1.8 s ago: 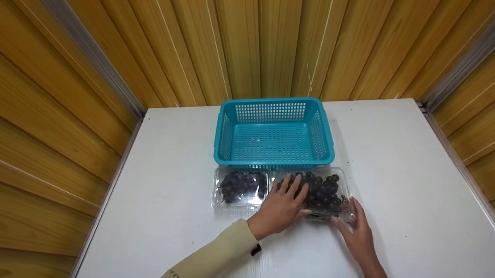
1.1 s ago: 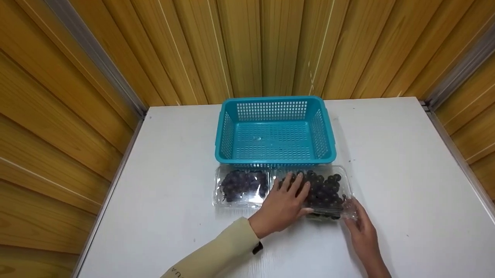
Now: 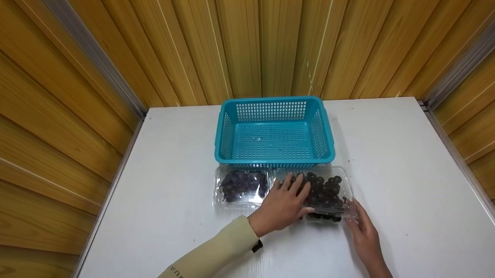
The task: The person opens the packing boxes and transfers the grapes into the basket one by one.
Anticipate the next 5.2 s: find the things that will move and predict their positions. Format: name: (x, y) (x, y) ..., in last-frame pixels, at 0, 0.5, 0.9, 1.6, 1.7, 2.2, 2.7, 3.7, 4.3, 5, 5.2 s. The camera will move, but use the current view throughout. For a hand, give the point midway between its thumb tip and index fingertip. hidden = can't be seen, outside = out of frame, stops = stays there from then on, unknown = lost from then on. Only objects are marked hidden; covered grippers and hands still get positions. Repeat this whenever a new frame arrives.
left hand: (315, 199) (316, 199) (318, 199) (319, 197) (319, 197) (318, 196) (318, 194) (320, 185) (320, 179) (320, 175) (320, 174)
right hand: (355, 206) (358, 211) (359, 212) (358, 213) (358, 213) (361, 215) (360, 217) stops

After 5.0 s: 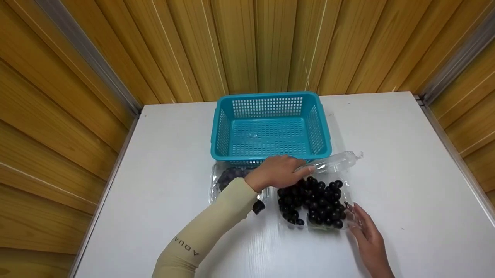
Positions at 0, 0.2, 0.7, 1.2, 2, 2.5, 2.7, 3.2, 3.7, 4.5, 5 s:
left hand: (317, 170) (317, 169) (317, 168) (318, 168) (318, 162) (320, 161) (321, 159) (322, 153) (323, 150) (334, 153) (346, 161)

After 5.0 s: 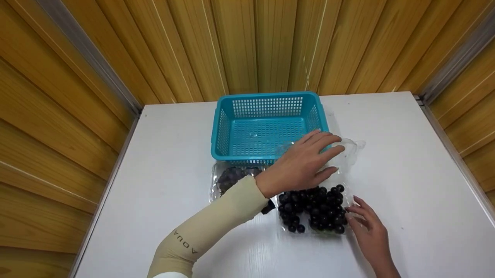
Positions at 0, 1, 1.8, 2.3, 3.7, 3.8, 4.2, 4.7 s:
left hand: (346, 161) (346, 191) (338, 212) (335, 212) (333, 206) (333, 207) (333, 205) (333, 203)

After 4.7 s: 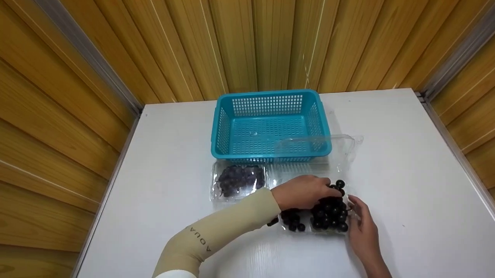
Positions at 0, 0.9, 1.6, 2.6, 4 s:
clear plastic clamshell box: (315, 188) (315, 189) (315, 189) (316, 204) (316, 209)
bunch of black grapes: (316, 205) (316, 195) (316, 178) (305, 157) (263, 121)
left hand: (333, 200) (331, 188) (326, 177) (308, 154) (264, 109)
right hand: (356, 206) (355, 206) (354, 204) (365, 202) (340, 184)

